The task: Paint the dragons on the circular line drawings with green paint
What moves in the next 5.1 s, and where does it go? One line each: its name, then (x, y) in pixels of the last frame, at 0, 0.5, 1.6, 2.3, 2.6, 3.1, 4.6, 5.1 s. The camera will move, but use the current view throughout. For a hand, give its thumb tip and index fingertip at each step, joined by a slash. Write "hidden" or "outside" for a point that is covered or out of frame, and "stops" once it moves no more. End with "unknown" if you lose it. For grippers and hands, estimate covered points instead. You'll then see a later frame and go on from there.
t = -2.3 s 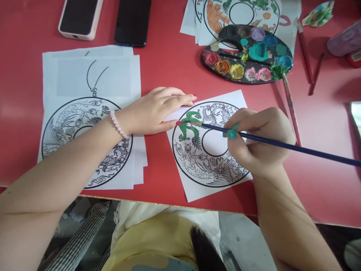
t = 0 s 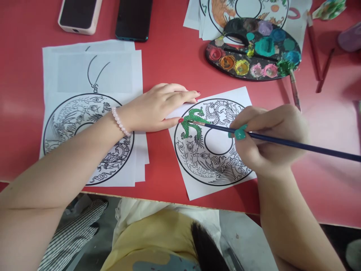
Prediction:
blue paintbrush: (283, 142) (283, 142) (285, 145) (313, 139) (319, 138) (335, 137) (347, 135) (326, 130)
left hand: (183, 119)/(202, 98) (183, 119)/(203, 97) (176, 110)/(201, 98) stops
right hand: (236, 137)/(248, 141) (233, 136)/(247, 139) (227, 137)/(238, 139) (255, 131)/(273, 138) (260, 133)/(279, 139) (272, 131)/(285, 135) (274, 130)/(292, 134) (273, 129)/(295, 132)

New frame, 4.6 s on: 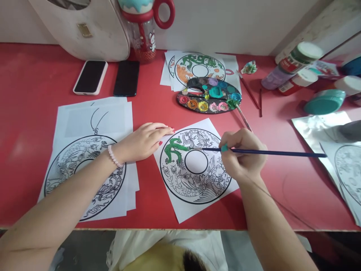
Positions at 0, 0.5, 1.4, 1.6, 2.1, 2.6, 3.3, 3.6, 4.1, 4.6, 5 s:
blue paintbrush: (259, 152) (249, 150) (241, 149) (249, 148) (243, 150) (240, 151) (241, 150) (241, 149) (241, 150) (236, 150) (240, 148)
right hand: (226, 151)/(232, 154) (224, 150)/(233, 152) (222, 149)/(229, 153) (225, 148)/(233, 151) (219, 149)/(226, 151) (217, 149)/(224, 152) (219, 149)/(225, 151) (218, 149)/(225, 149) (218, 149)/(225, 151) (216, 149)/(221, 150) (218, 145)/(224, 147)

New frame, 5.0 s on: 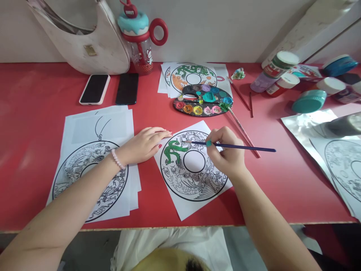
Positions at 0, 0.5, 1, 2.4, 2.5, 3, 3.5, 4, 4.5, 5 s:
blue paintbrush: (229, 146) (227, 145) (230, 146) (231, 144) (235, 143) (236, 144) (239, 143) (239, 143) (239, 145) (245, 144)
right hand: (211, 145)/(216, 146) (210, 146)/(214, 146) (211, 147)/(217, 147) (213, 145)/(219, 146) (215, 144)/(220, 145) (214, 144)/(220, 145) (216, 144)/(222, 146) stops

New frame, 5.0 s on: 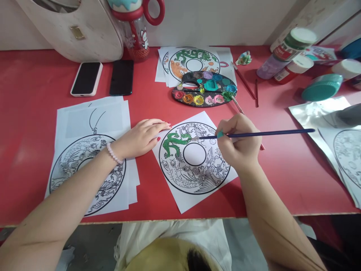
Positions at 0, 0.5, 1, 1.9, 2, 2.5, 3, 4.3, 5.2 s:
blue paintbrush: (251, 135) (249, 136) (249, 133) (254, 133) (257, 134) (252, 136) (259, 136) (256, 129) (267, 127)
right hand: (220, 136)/(226, 138) (218, 137)/(223, 138) (220, 138)/(225, 140) (221, 138)/(227, 139) (222, 137)/(227, 139) (221, 139)/(228, 141) (223, 138)/(228, 140) (227, 137)/(231, 137) (232, 134)/(236, 135)

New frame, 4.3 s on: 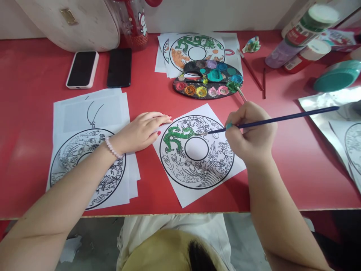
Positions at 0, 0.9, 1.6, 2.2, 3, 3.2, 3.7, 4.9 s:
blue paintbrush: (265, 121) (278, 119) (278, 121) (277, 121) (276, 120) (276, 120) (277, 121) (280, 121)
right hand: (232, 130)/(237, 130) (237, 127)/(242, 127) (236, 128)/(241, 128) (235, 127)/(240, 128) (239, 128)/(242, 129) stops

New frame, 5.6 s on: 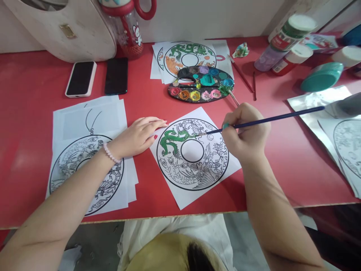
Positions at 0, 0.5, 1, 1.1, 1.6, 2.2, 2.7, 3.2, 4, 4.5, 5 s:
blue paintbrush: (259, 122) (256, 124) (254, 125) (256, 125) (252, 127) (244, 119) (236, 122) (247, 116) (244, 106) stops
circular drawing sheet with partly green dragon: (192, 151) (192, 151) (192, 152) (192, 151) (193, 152) (189, 156) (182, 162) (179, 165) stops
right hand: (227, 129)/(233, 131) (227, 130)/(233, 131) (226, 131)/(231, 132) (226, 131)/(231, 132) (225, 132)/(230, 133) (225, 113)/(219, 106) (218, 114)/(222, 116) (234, 103)/(233, 110) (237, 97)/(235, 100) stops

